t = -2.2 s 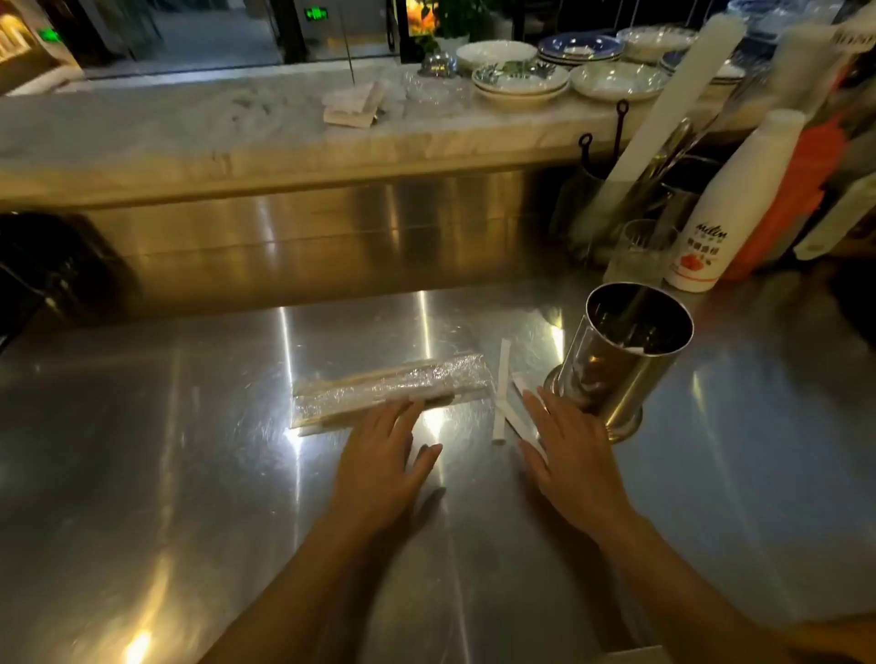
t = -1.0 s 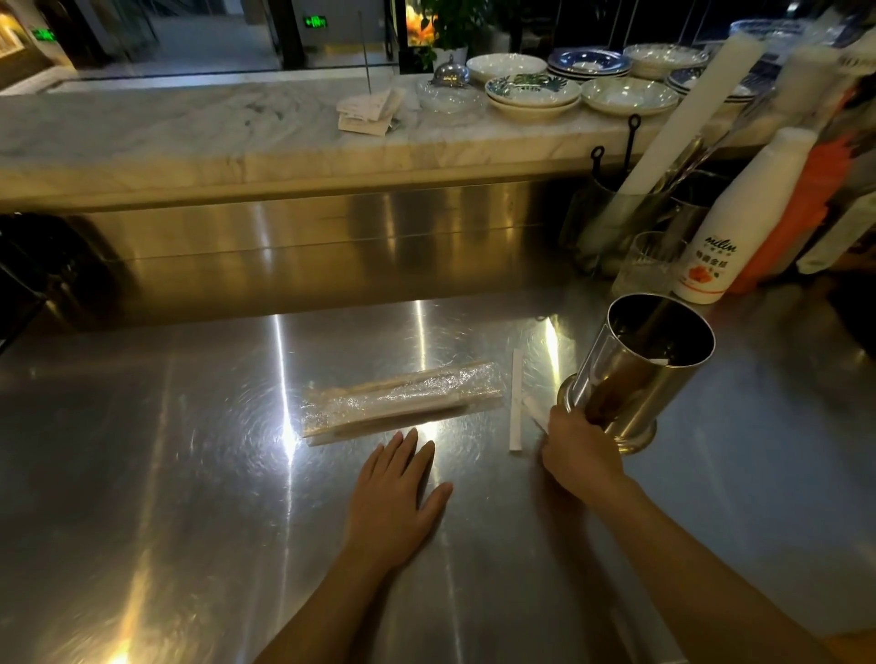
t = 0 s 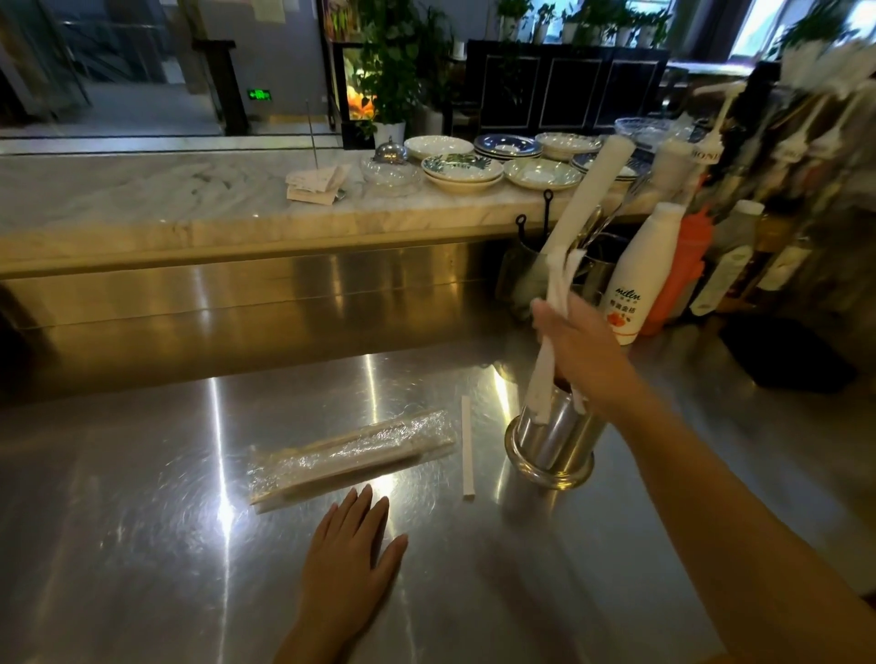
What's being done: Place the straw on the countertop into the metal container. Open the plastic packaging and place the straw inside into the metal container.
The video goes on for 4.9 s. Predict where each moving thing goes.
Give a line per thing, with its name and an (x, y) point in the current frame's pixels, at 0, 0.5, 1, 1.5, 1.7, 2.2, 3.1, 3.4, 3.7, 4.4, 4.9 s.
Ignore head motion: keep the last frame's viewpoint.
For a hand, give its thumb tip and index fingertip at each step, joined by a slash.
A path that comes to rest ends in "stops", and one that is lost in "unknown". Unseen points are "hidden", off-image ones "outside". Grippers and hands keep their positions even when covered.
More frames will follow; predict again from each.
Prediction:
pair of paper-wrapped straws: (553, 335) (606, 316) (586, 369) hidden hidden hidden hidden hidden hidden hidden hidden
single paper-wrapped straw: (467, 445) (467, 445) (467, 445) (467, 445) (467, 445) (475, 456) (592, 273) (566, 370) hidden hidden hidden
clear plastic packaging: (350, 456) (350, 456) (350, 456) (350, 456) (350, 456) (350, 456) (350, 456) (350, 456) (350, 456) (357, 450) (362, 480)
bundle of paper-wrapped straws: (342, 464) (342, 464) (342, 464) (342, 464) (342, 464) (342, 464) (342, 464) (342, 464) (342, 464) (355, 458) (357, 485)
left hand: (401, 529)/(384, 483) (408, 525)/(389, 482) (406, 533)/(388, 495) (406, 527)/(388, 484) (404, 531)/(387, 491) (399, 528)/(387, 490) (401, 530)/(387, 494) (400, 525)/(387, 490) (399, 528)/(386, 489) (358, 459)/(347, 416) (356, 501)/(359, 467)
right hand: (531, 299)/(528, 317) (594, 279)/(584, 299) (572, 354)/(586, 359) (517, 302)/(519, 305) (463, 339)/(468, 346) (461, 435)/(477, 418) (578, 273)/(581, 270) (566, 376)/(567, 372) (545, 337)/(545, 329) (385, 439)/(379, 413) (375, 451)/(378, 442)

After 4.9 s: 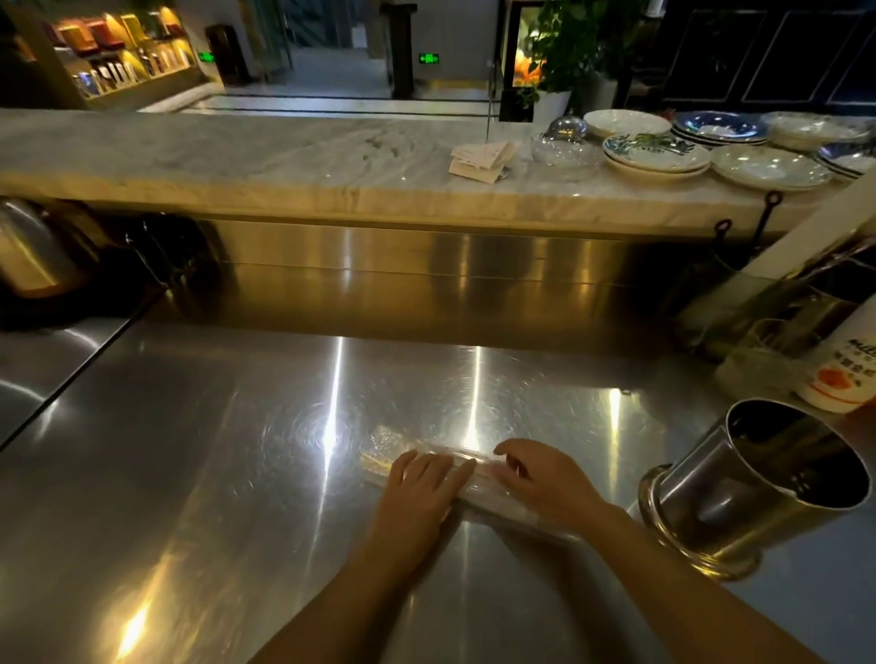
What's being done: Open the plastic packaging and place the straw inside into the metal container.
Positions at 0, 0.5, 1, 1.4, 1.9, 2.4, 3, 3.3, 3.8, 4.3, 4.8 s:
clear plastic packaging: (468, 485) (468, 501) (468, 514) (475, 496) (470, 492) (467, 471) (473, 450) (479, 447) (502, 454) (508, 455) (505, 411)
bundle of paper-wrapped straws: (463, 487) (462, 506) (465, 526) (471, 531) (471, 534) (471, 545) (474, 562) (467, 571) (476, 588) (478, 608) (494, 556)
left hand: (458, 504)/(468, 470) (451, 544)/(460, 499) (462, 542)/(474, 499) (469, 559)/(472, 515) (479, 541)/(473, 508) (467, 548)/(466, 511) (474, 574)/(465, 528) (488, 599)/(456, 524) (523, 450)/(505, 412) (556, 302)/(548, 301) (509, 267)/(503, 262)
right hand: (488, 460)/(491, 448) (490, 471)/(500, 474) (462, 480)/(484, 471) (490, 449)/(494, 462) (495, 425)/(496, 446) (504, 393)/(513, 415) (524, 334)/(530, 356) (538, 318)/(545, 342) (537, 333)/(545, 343) (579, 325)/(582, 294) (602, 370)/(603, 359)

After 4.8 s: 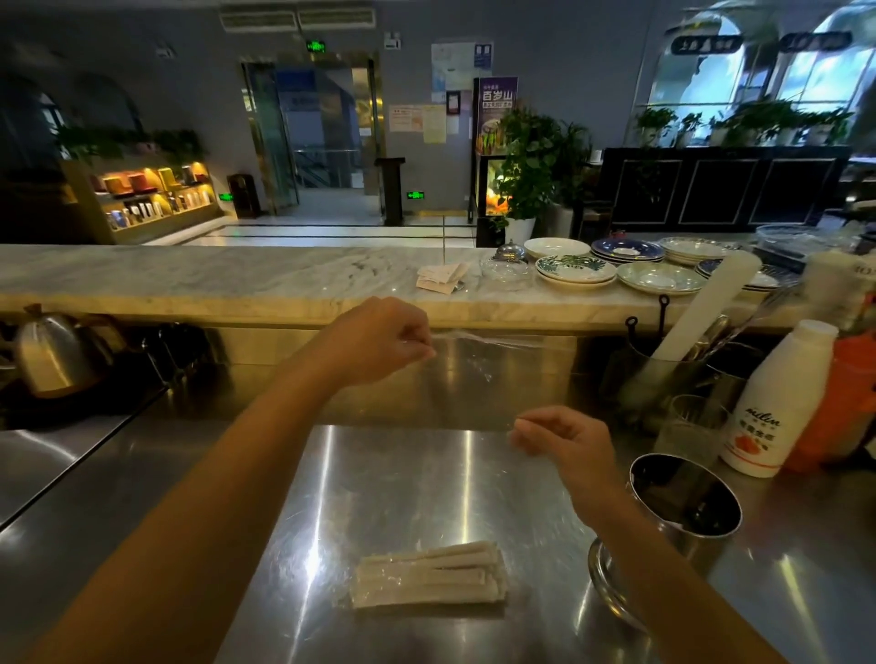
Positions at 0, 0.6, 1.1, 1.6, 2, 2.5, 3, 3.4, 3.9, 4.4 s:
clear plastic packaging: (438, 459) (440, 437) (434, 414) (437, 423) (406, 430) (401, 478) (398, 466) (413, 466) (425, 459) (421, 471)
bundle of paper-wrapped straws: (427, 578) (441, 573) (525, 529) (554, 490) (464, 511) (518, 501) (515, 496) (528, 468) (494, 507) (487, 528)
left hand: (437, 351)/(434, 348) (537, 328)/(538, 328) (454, 252)/(453, 248) (497, 382)/(493, 371) (458, 371)/(454, 364) (367, 411)/(374, 415) (381, 408)/(375, 378) (364, 408)/(358, 395) (346, 409)/(347, 412) (381, 429)/(386, 398)
right hand: (515, 428)/(514, 418) (514, 407)/(511, 398) (557, 445)/(554, 443) (531, 397)/(525, 395) (525, 457)/(521, 455) (524, 422)/(517, 417) (538, 444)/(538, 440) (545, 404)/(537, 403) (538, 380)/(535, 375) (535, 405)/(544, 411)

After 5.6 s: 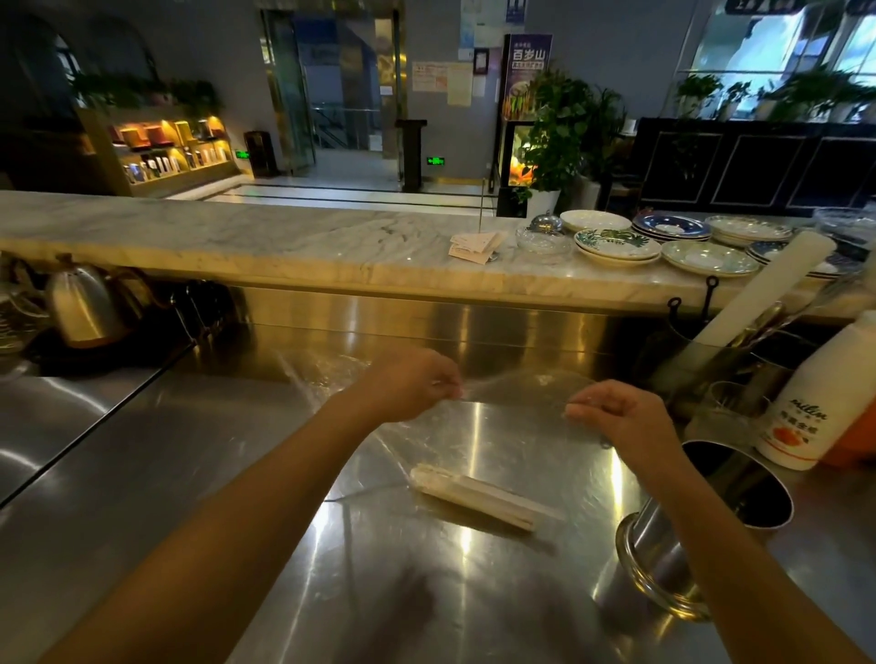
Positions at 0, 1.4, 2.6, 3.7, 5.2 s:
clear plastic packaging: (458, 438) (513, 266) outside outside (833, 355)
bundle of paper-wrapped straws: (479, 497) (547, 379) outside outside (804, 494)
left hand: (460, 390)/(463, 379) (610, 142)/(597, 163) outside outside (733, 321)/(729, 302)
right hand: (565, 410)/(568, 405) (681, 402)/(669, 387) outside outside outside

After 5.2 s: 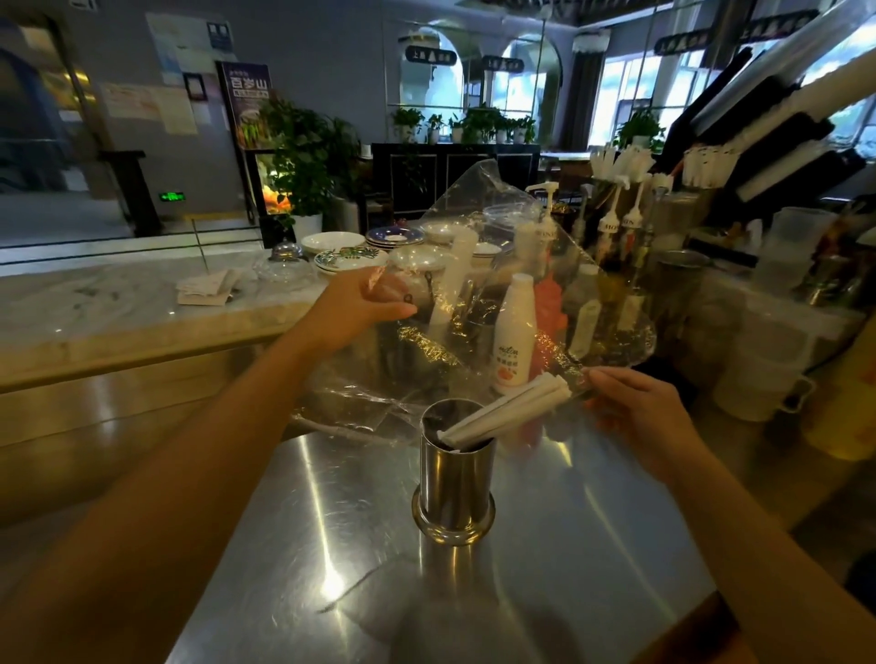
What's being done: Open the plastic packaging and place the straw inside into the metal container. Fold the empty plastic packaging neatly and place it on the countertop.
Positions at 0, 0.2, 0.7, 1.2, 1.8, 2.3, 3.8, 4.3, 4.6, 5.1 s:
clear plastic packaging: (472, 315) (470, 309) (455, 284) (459, 273) (450, 253) (434, 235) (246, 637) (274, 630) (265, 566) (265, 566)
bundle of paper-wrapped straws: (505, 412) (506, 405) (502, 383) (494, 383) (455, 426) stops
left hand: (411, 308)/(408, 294) (382, 293)/(386, 295) (366, 270)/(371, 275) (358, 257)/(362, 260) (342, 258)/(346, 263) (320, 252)/(327, 256) (166, 646)/(155, 647) (198, 603)/(184, 579) (327, 452)/(321, 431) (467, 436)/(450, 396)
right hand: (592, 376)/(581, 373) (590, 359)/(583, 358) (588, 296)/(583, 298) (589, 268)/(586, 271) (574, 247)/(574, 245) (552, 254)/(547, 258) (326, 555)/(329, 526) (347, 540)/(349, 514) (370, 430)/(364, 410) (462, 432)/(456, 414)

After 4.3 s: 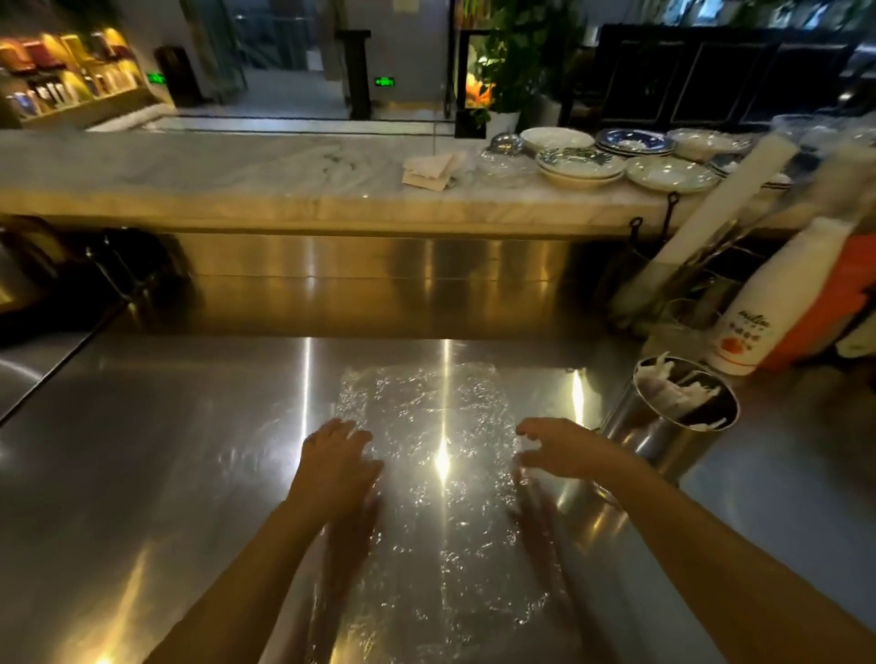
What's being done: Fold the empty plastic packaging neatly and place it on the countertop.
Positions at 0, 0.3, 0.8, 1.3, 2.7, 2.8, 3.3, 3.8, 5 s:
clear plastic packaging: (445, 507) (462, 458) (462, 458) (462, 458) (462, 458) (462, 458) (429, 501) (437, 452) (453, 514)
left hand: (383, 452)/(374, 428) (526, 370)/(521, 346) (696, 410)/(682, 356) (697, 415)/(686, 354) (380, 453)/(364, 425) (361, 465)/(346, 441) (374, 491)/(355, 477) (358, 448)/(358, 446) (349, 467)/(353, 468)
right hand: (511, 456)/(514, 432) (579, 364)/(573, 339) (684, 401)/(680, 378) (688, 390)/(678, 370) (496, 434)/(496, 418) (502, 438)/(504, 423) (503, 460)/(511, 452) (508, 432)/(503, 424) (542, 472)/(539, 472)

